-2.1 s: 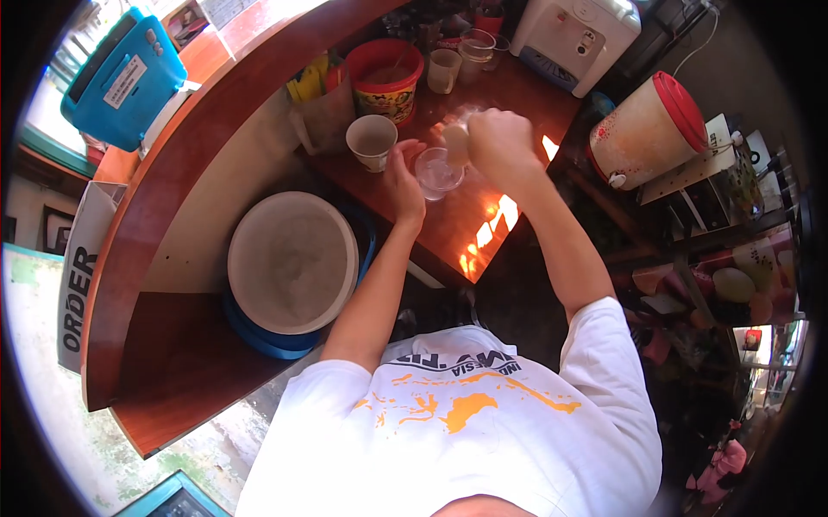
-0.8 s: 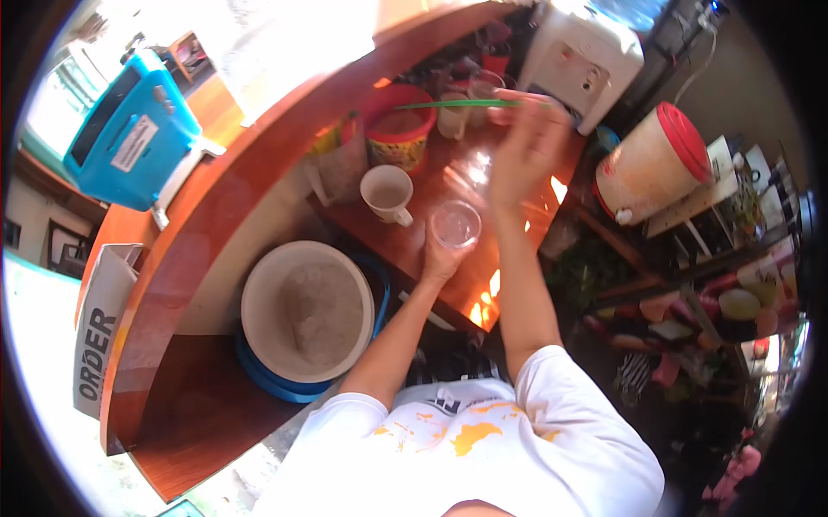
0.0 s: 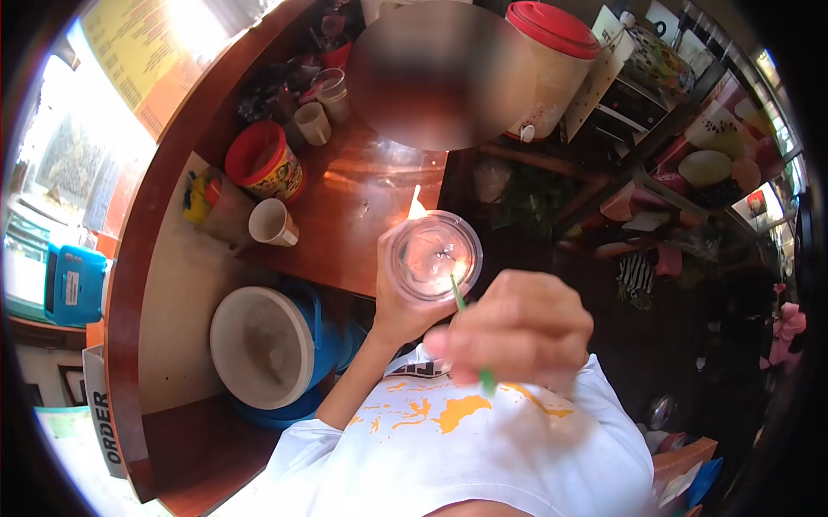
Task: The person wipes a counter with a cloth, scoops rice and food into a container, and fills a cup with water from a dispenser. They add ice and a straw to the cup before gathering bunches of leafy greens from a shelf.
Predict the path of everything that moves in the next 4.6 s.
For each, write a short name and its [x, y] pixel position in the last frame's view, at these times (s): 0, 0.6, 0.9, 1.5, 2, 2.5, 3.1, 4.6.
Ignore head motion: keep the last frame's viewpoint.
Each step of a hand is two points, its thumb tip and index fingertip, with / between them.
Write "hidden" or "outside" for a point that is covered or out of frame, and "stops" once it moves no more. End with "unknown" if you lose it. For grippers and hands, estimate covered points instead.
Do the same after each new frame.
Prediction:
clear plastic cup: [435, 256] [498, 215] [527, 183] [552, 164] [530, 109] [509, 85] [493, 76] [470, 82]
green straw: [471, 330] [619, 219] [646, 185] [659, 143] [609, 57] [558, 23] [517, 6] [461, 76]
left hand: [466, 287]/[417, 222] [554, 244]/[506, 159] [587, 210]/[539, 125] [604, 182]/[566, 103] [581, 116]/[529, 44] [550, 79]/[505, 22] [519, 63]/[487, 24] [488, 85]/[468, 64]
right hand: [448, 364]/[449, 333] [653, 340]/[661, 308] [701, 284]/[697, 253] [709, 208]/[704, 178] [647, 89]/[636, 73] [567, 31]/[562, 20] [508, 8]/[505, 0] [548, 106]/[550, 95]

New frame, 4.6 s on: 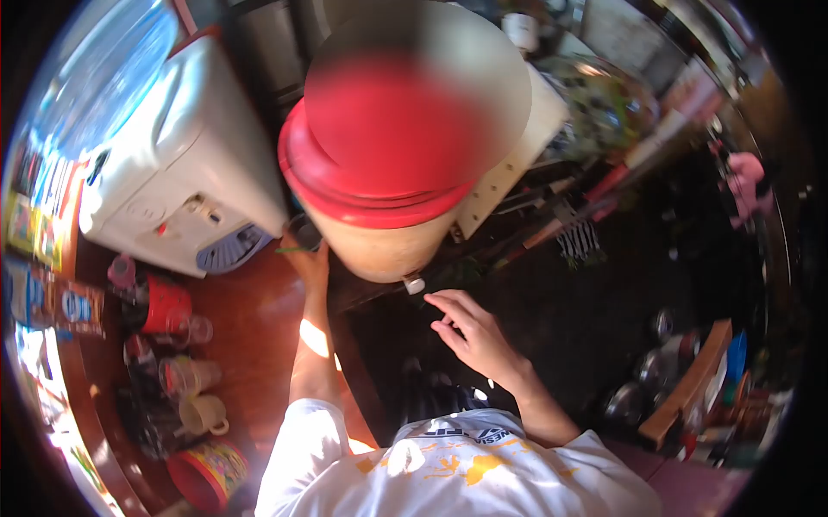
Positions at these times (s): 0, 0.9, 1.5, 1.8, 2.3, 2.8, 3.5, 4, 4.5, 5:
clear plastic cup: [305, 234] [333, 260] [354, 279] stops
green straw: [290, 249] hidden hidden hidden hidden hidden hidden hidden [324, 258] hidden
bunch of broad-leaf greens: hidden [490, 273] [490, 273] [490, 273] [490, 273] [490, 273] [432, 278] [402, 270] [389, 275] [373, 266]
left hand: [329, 236]/[288, 223] [402, 345]/[379, 335] [377, 358]/[355, 360] [345, 357]/[331, 366] [324, 360]/[314, 370] [330, 360]/[322, 366] [322, 356]/[315, 365] [316, 357]/[304, 372] [317, 356]/[303, 373] [355, 340]/[344, 371]
right hand: [438, 326]/[432, 300] [563, 387]/[562, 377] [514, 369]/[515, 360] [495, 331]/[498, 322] [473, 307]/[473, 305] [447, 227]/[469, 206] [442, 226]/[447, 215] [360, 260]/[353, 247] [374, 255]/[367, 241] [366, 242]/[363, 232]

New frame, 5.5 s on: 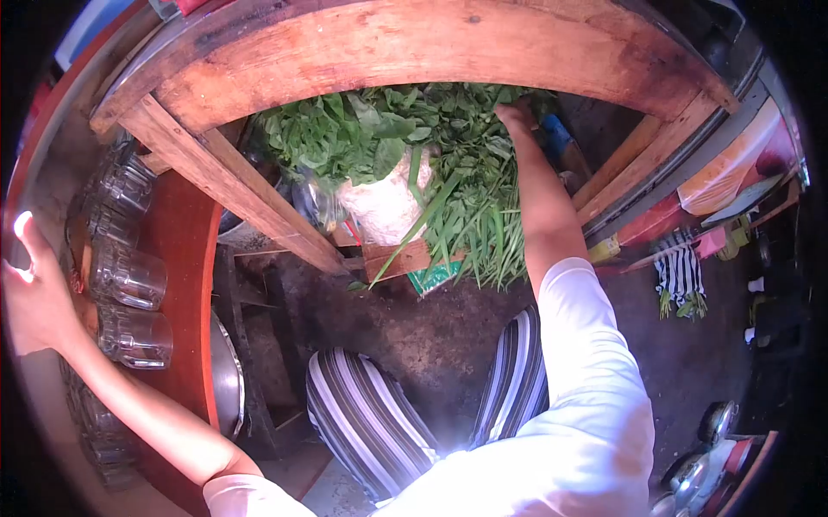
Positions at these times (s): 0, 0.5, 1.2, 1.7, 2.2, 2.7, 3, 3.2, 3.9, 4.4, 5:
bunch of celery and spring onions with roots: [455, 207] [455, 207] [455, 207] [455, 207] [455, 207] [455, 207] [455, 207] [455, 207] [455, 207] [455, 207] [472, 207]
right hand: [492, 102]/[527, 94] [513, 86]/[528, 75] [469, 171]/[490, 150] [480, 162]/[486, 151] [483, 164]/[509, 142] [479, 110]/[521, 100] [499, 92]/[519, 93] [525, 81]/[533, 83] [543, 100]/[551, 98] [535, 93]/[542, 95] [538, 105]/[547, 95]

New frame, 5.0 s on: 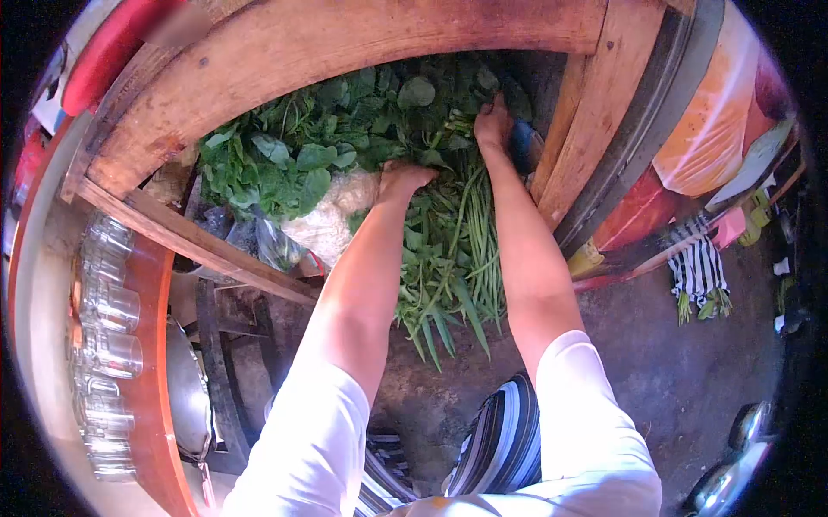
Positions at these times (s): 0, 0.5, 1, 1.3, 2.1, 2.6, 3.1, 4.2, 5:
bunch of celery and spring onions with roots: [431, 226] [450, 246] [434, 253] [423, 259] [399, 218] [386, 286] [361, 316] [316, 368] hidden
left hand: [438, 174]/[415, 160] [437, 174]/[416, 162] [432, 186]/[423, 180] [427, 197]/[414, 179] [391, 191]/[376, 176] [379, 284]/[351, 264] [361, 330]/[360, 314] [325, 367]/[294, 332] unknown
right hand: [484, 102]/[494, 89] [475, 125]/[483, 104] [428, 151]/[432, 138] [422, 161]/[425, 158] [424, 134]/[412, 161] [436, 212]/[435, 204] [489, 254]/[469, 236] [357, 473]/[400, 367] unknown

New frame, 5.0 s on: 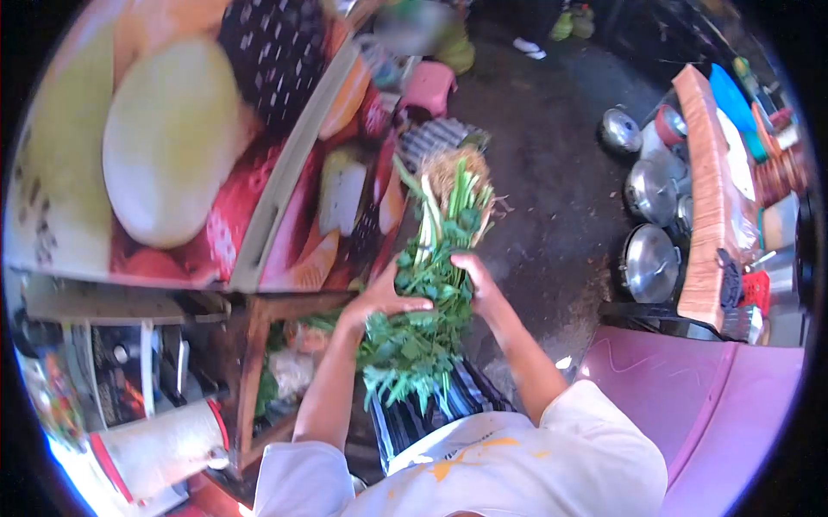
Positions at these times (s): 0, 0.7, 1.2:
bunch of celery and spring onions with roots: [433, 271] [469, 148] [441, 126]
left hand: [430, 309]/[413, 256] [455, 155]/[452, 146] [442, 114]/[425, 111]
right hand: [452, 259]/[431, 256] [497, 124]/[496, 133] [516, 196]/[516, 200]

